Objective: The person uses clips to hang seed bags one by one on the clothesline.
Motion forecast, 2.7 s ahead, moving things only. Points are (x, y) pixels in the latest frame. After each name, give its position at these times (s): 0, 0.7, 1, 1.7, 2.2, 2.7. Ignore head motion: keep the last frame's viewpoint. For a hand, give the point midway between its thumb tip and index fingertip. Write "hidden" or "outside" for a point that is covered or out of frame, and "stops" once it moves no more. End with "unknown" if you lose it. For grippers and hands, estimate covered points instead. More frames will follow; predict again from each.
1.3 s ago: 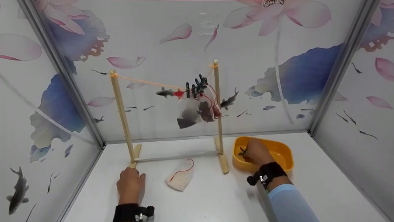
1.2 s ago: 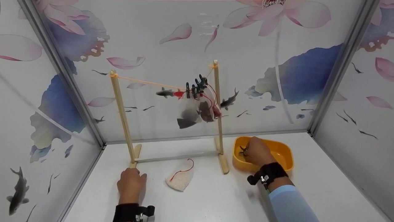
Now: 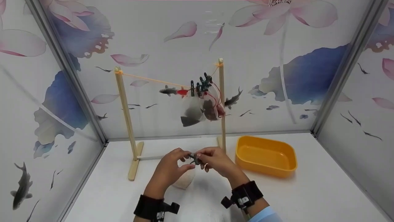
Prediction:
dark green clip: (195, 158) (178, 156) (178, 155) (174, 153) (165, 118) (173, 85)
white seed bag with red drawstring: (185, 180) (185, 180) (183, 177) (187, 165) (182, 125) (184, 108)
left hand: (196, 160) (180, 157) (179, 157) (174, 154) (165, 120) (174, 83)
right hand: (199, 156) (194, 176) (196, 172) (193, 157) (190, 116) (191, 98)

